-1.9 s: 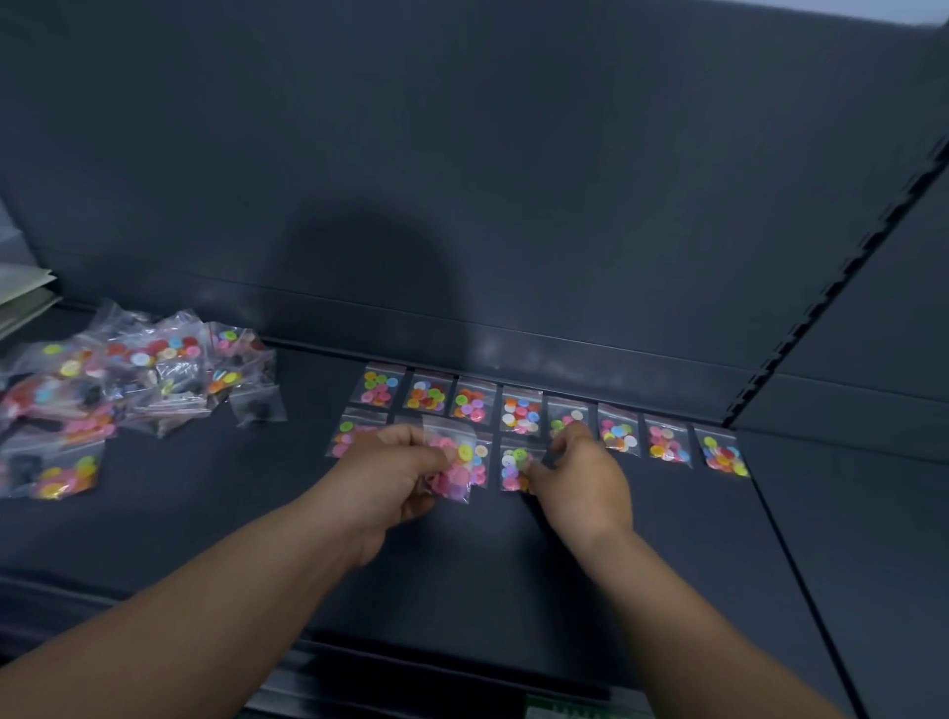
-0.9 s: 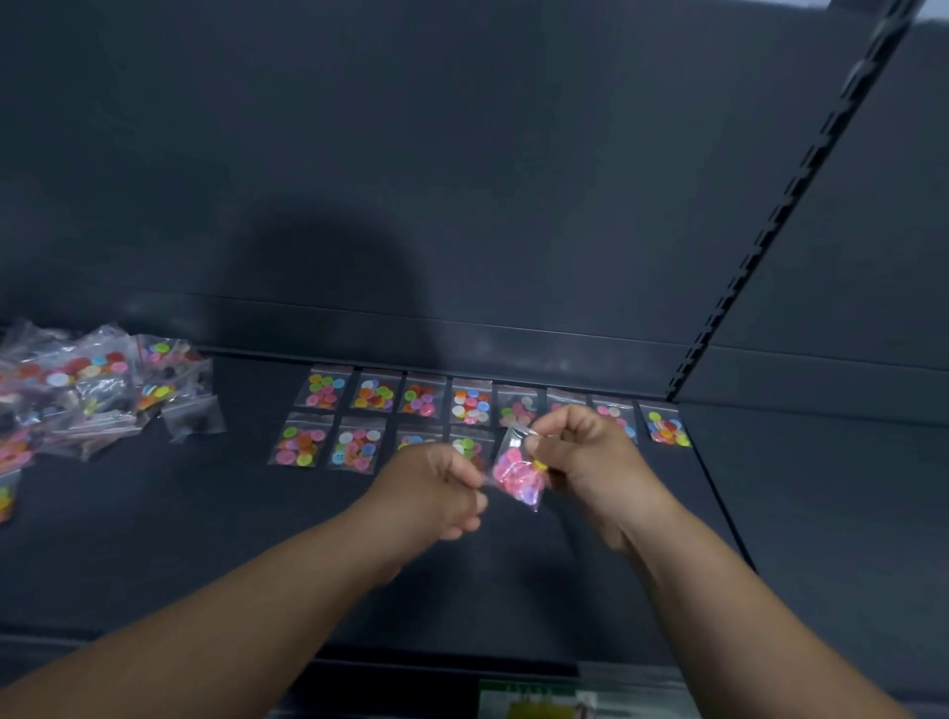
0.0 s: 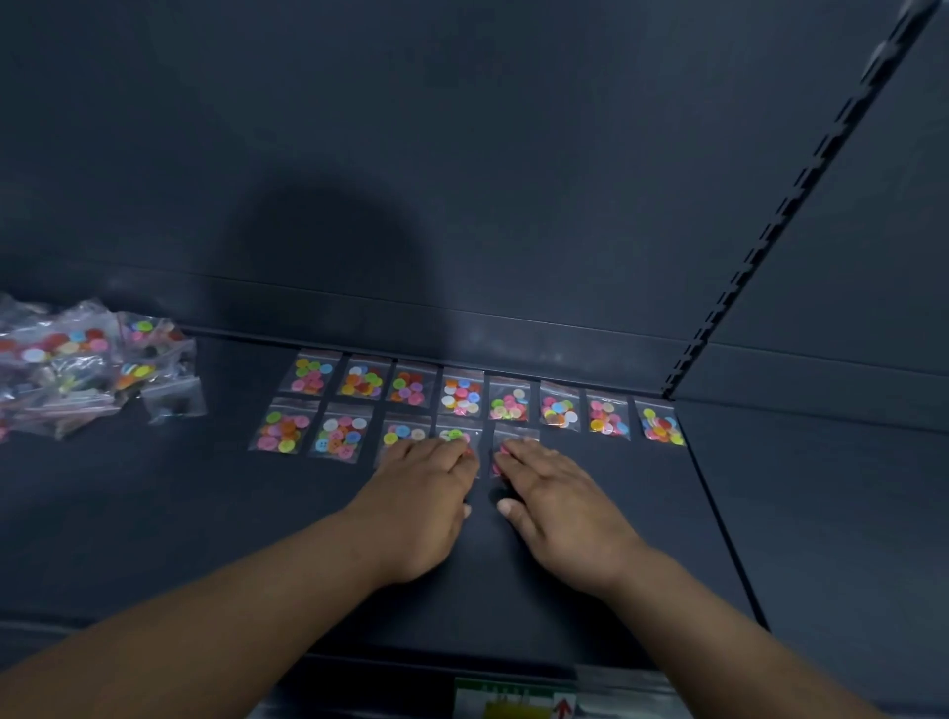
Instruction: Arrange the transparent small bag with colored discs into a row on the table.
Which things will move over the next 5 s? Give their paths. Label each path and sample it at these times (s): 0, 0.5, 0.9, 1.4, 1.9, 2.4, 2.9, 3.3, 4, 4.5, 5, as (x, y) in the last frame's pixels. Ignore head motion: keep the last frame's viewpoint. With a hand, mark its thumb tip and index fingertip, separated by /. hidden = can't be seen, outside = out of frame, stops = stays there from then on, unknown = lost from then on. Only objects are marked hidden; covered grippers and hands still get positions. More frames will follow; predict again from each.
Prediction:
small bag of blue, pink and red discs: hidden hidden outside hidden hidden hidden outside (28, 424) (528, 461) (568, 456) (562, 458)
small bag of yellow and orange discs: outside outside outside outside outside outside outside (130, 440) (584, 483) (613, 470) (614, 465)
left hand: (477, 493)/(488, 435) (400, 459)/(400, 394) (127, 435)/(114, 365) outside outside outside outside (28, 427)/(43, 416) (522, 455)/(526, 437) (583, 514)/(586, 455) (601, 528)/(592, 456)
right hand: (496, 493)/(493, 437) (416, 450)/(414, 404) (159, 441)/(166, 384) outside outside outside outside (139, 433)/(101, 407) (598, 478)/(584, 467) (608, 514)/(594, 469) (589, 508)/(595, 451)

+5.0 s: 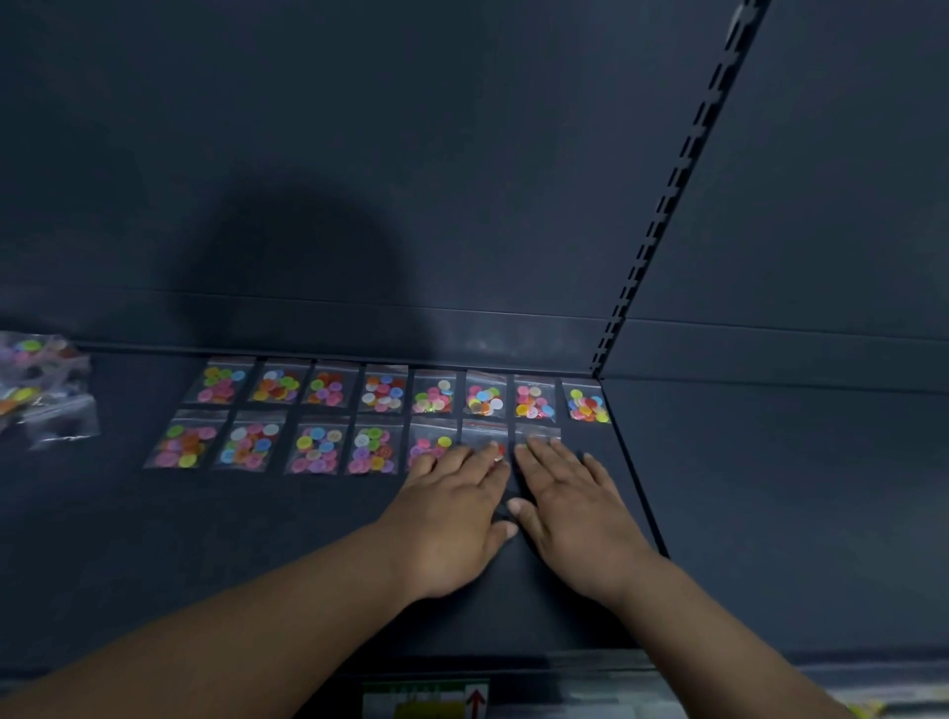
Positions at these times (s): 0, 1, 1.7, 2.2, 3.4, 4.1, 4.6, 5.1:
small bag of orange and pink discs: outside outside outside outside (323, 410) (600, 451) (593, 452) hidden
small bag of mostly red discs: outside outside outside outside (217, 403) (476, 418) (493, 400) (481, 394)
left hand: (518, 513)/(511, 442) (77, 464)/(72, 434) outside outside (245, 376)/(223, 377) (443, 398)/(458, 392) (467, 404)/(476, 388) (454, 419)/(470, 395)
right hand: (506, 494)/(517, 435) (100, 448)/(114, 394) outside outside (348, 410)/(332, 387) (614, 447)/(605, 425) (605, 442)/(585, 423) (509, 387)/(506, 408)

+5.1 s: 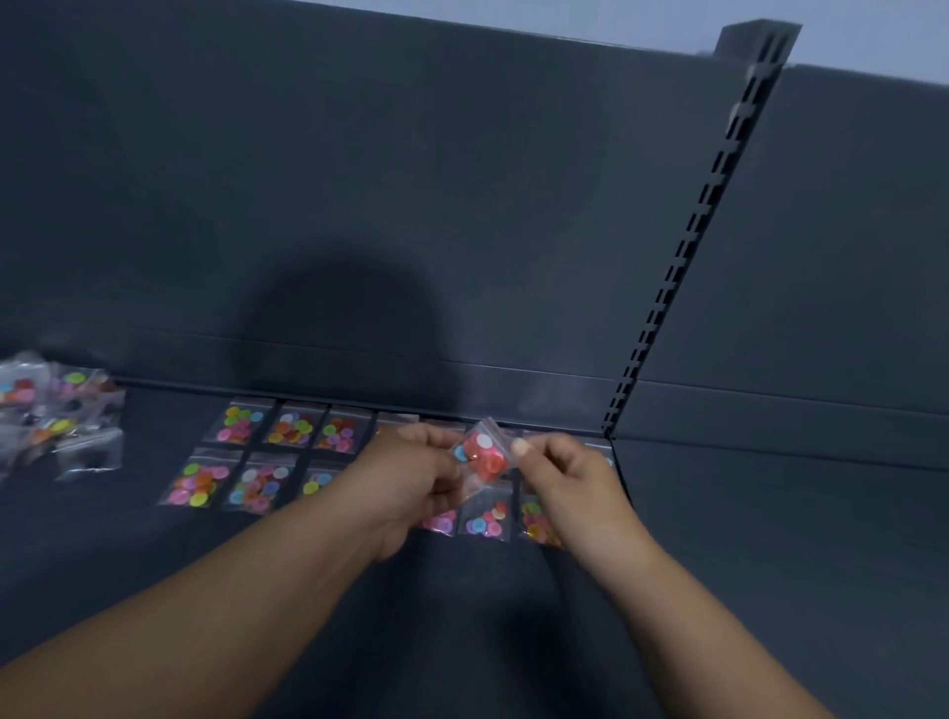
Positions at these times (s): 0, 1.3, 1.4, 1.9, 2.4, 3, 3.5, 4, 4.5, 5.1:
small bag of mostly red discs: (483, 452) (152, 560) (158, 555) (156, 556) (162, 548) stops
left hand: (456, 476)/(473, 452) (58, 623)/(121, 579) (69, 620)/(141, 552) (83, 586)/(146, 532) outside/(3, 472) outside outside outside outside outside
right hand: (511, 447)/(507, 468) (101, 583)/(118, 548) (113, 582)/(128, 534) (139, 569)/(142, 528) (44, 511)/(65, 481) outside outside outside outside outside

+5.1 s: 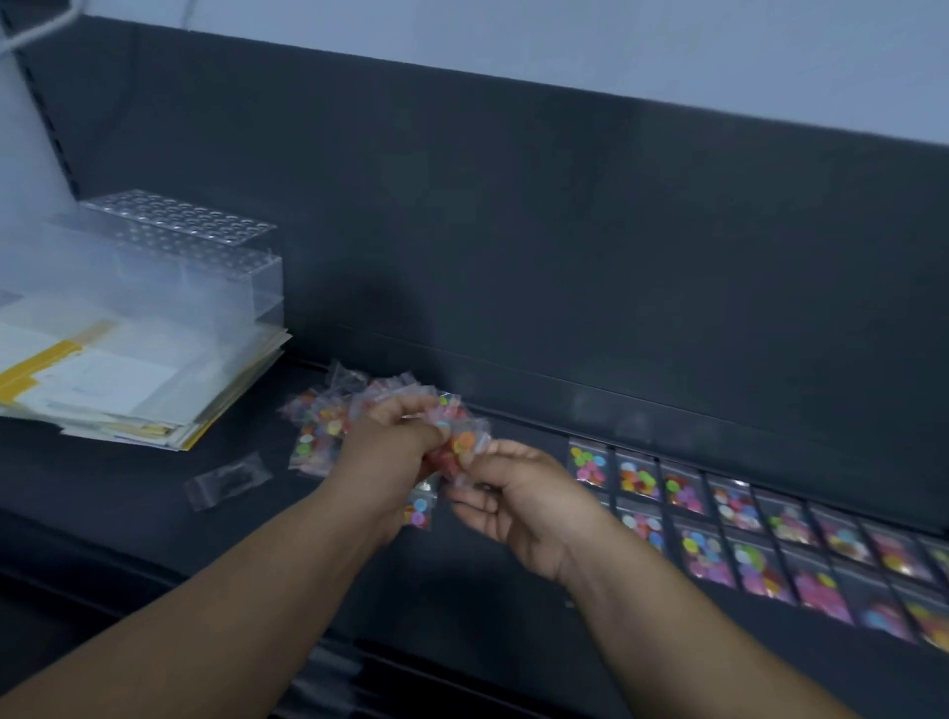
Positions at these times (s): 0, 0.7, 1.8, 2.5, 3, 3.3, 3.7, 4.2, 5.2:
small bag of orange and red discs: (460, 446) (658, 614) hidden (650, 600) stops
small bag of yellow, blue and purple discs: (418, 508) (418, 508) hidden (399, 490) (445, 452) (457, 432) (560, 457) (774, 592) (800, 658)
small bag of blue, white and orange discs: hidden hidden hidden hidden hidden (387, 390) (516, 449) (713, 547) (754, 623)
left hand: (443, 433)/(447, 404) (607, 593)/(616, 587) (521, 543)/(512, 472) (356, 423)/(354, 417) (371, 417)/(372, 400) (383, 399)/(387, 395) (528, 473)/(534, 420) (718, 562)/(729, 542) (804, 707)/(792, 636)
right hand: (450, 459)/(461, 457) (703, 590)/(685, 563) (544, 541)/(529, 503) (403, 504)/(422, 496) (434, 466)/(449, 455) (450, 437)/(456, 436) (544, 461)/(558, 458) (750, 577)/(763, 570) (811, 668)/(785, 648)

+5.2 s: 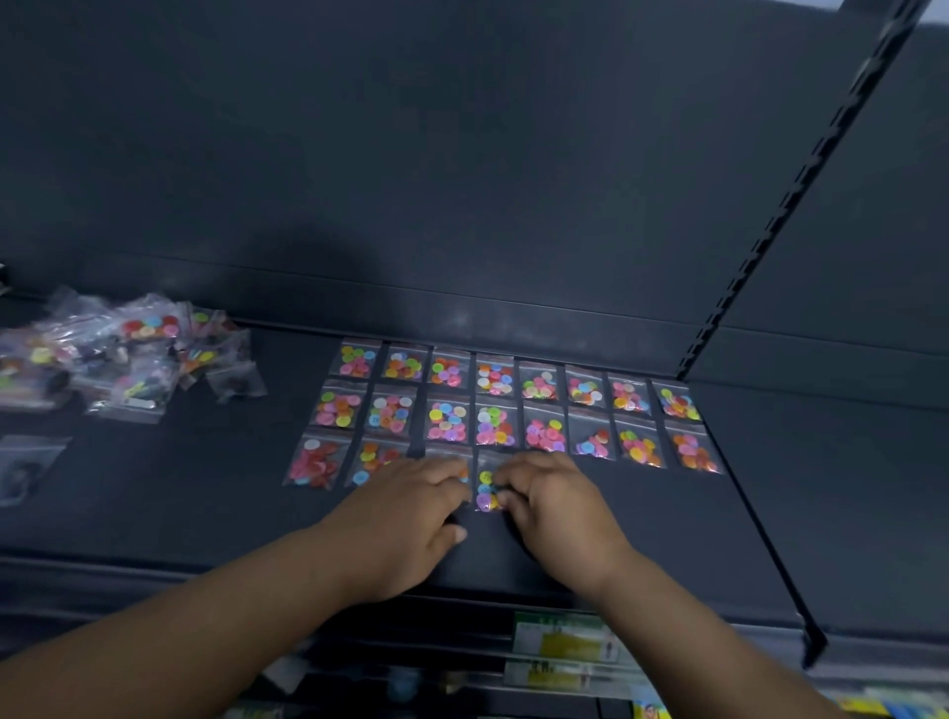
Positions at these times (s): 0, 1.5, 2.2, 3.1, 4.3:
small bag of red, white and blue discs: (151, 325) (151, 325) (132, 325) (129, 312) (551, 501)
small bag of pale yellow and orange discs: hidden hidden (48, 345) (48, 310) (439, 411)
small bag of multicolored discs: hidden hidden hidden (39, 283) (424, 374)
left hand: (472, 518)/(485, 467) (32, 354)/(41, 330) (24, 348)/(26, 349) (40, 294)/(31, 276) (424, 388)/(422, 369)
right hand: (503, 490)/(491, 480) (149, 358)/(148, 345) (128, 333)/(132, 317) (128, 287)/(117, 294) (564, 470)/(568, 463)

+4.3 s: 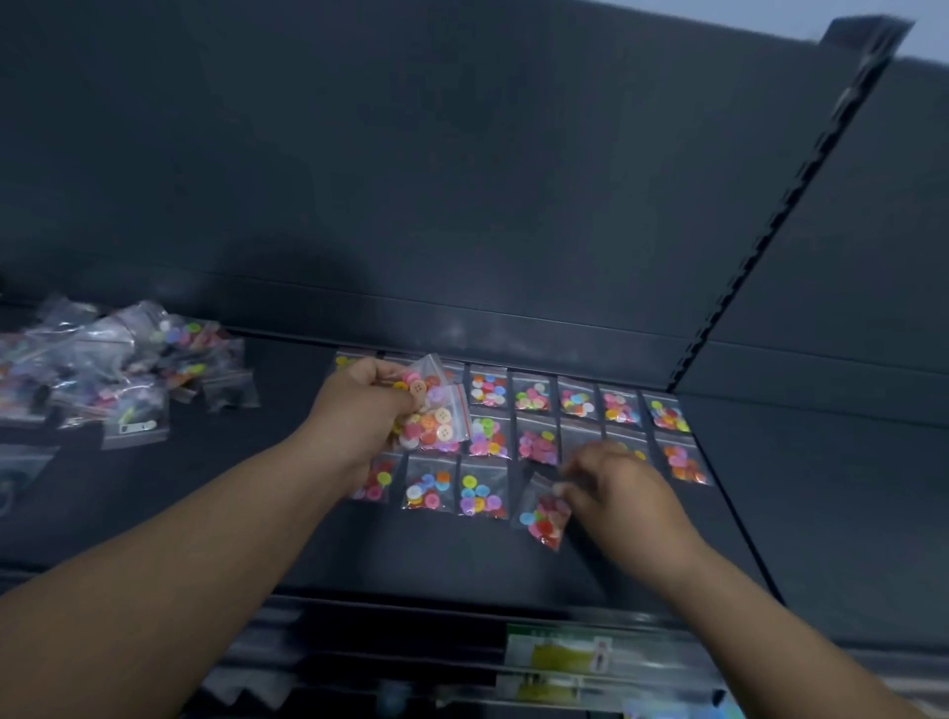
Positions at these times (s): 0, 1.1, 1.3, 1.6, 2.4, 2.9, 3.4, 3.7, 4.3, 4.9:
small bag of pale yellow and orange discs: (434, 422) (586, 466) (622, 508) (613, 512) (612, 514) (612, 514) (612, 514) (612, 514) hidden hidden
small bag of multicolored discs: (420, 385) (514, 421) (513, 426) (526, 432) (609, 465) (678, 519) (658, 516) (648, 511) (640, 503) hidden
left hand: (419, 399)/(418, 380) (502, 418)/(495, 412) (496, 423)/(492, 414) (509, 428)/(504, 420) (584, 475)/(585, 457) (567, 496)/(573, 493) (572, 531)/(576, 493) (570, 532)/(578, 490) (382, 450)/(390, 397) (16, 390)/(22, 353)
right hand: (558, 481)/(562, 474) (602, 463)/(616, 460) (631, 487)/(629, 482) (617, 515)/(609, 502) (596, 461)/(602, 468) (681, 494)/(671, 487) (654, 531)/(640, 516) (650, 530)/(633, 517) (438, 436)/(432, 391) (162, 358)/(164, 353)

